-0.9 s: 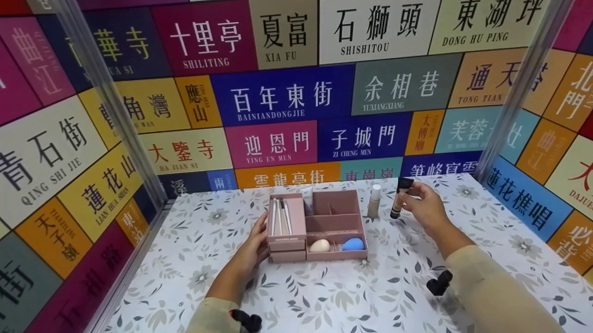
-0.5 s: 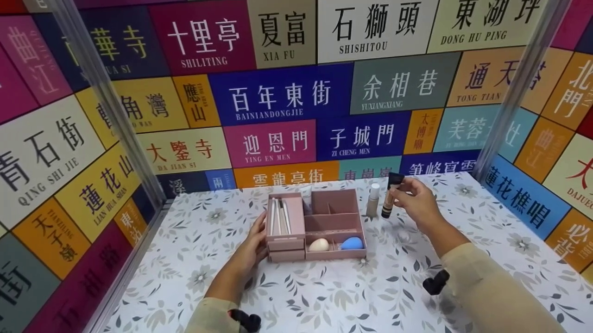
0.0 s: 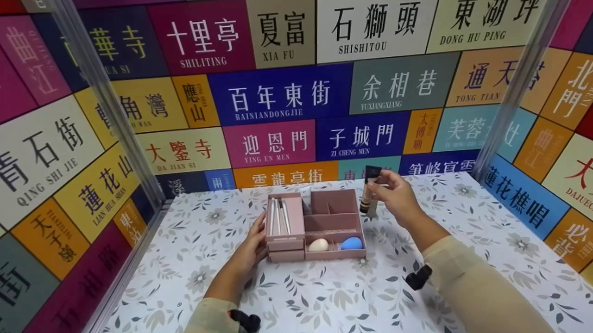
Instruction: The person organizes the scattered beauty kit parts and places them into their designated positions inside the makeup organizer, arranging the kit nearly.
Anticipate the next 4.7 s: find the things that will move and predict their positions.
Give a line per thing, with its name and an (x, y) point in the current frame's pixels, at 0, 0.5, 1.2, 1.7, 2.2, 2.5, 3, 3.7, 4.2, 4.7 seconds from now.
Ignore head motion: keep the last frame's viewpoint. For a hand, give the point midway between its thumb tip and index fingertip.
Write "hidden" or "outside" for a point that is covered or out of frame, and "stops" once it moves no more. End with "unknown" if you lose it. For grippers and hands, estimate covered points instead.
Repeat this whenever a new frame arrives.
beige foundation tube with black ends: (368, 191) (345, 187) (324, 196) (322, 201) stops
right hand: (378, 173) (353, 171) (331, 182) (328, 190) (334, 187) (342, 185) (362, 185) (380, 184) (384, 185) (378, 189)

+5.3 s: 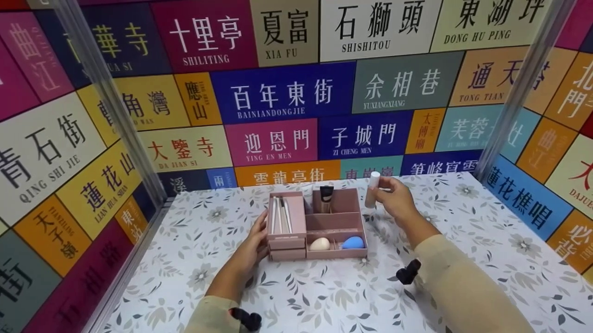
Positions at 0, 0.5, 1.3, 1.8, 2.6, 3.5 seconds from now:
small beige bottle with white cap: (372, 190) (368, 182) (347, 188) (346, 193) (344, 202) (345, 203)
right hand: (378, 179) (374, 171) (353, 175) (351, 179) (349, 188) (352, 188)

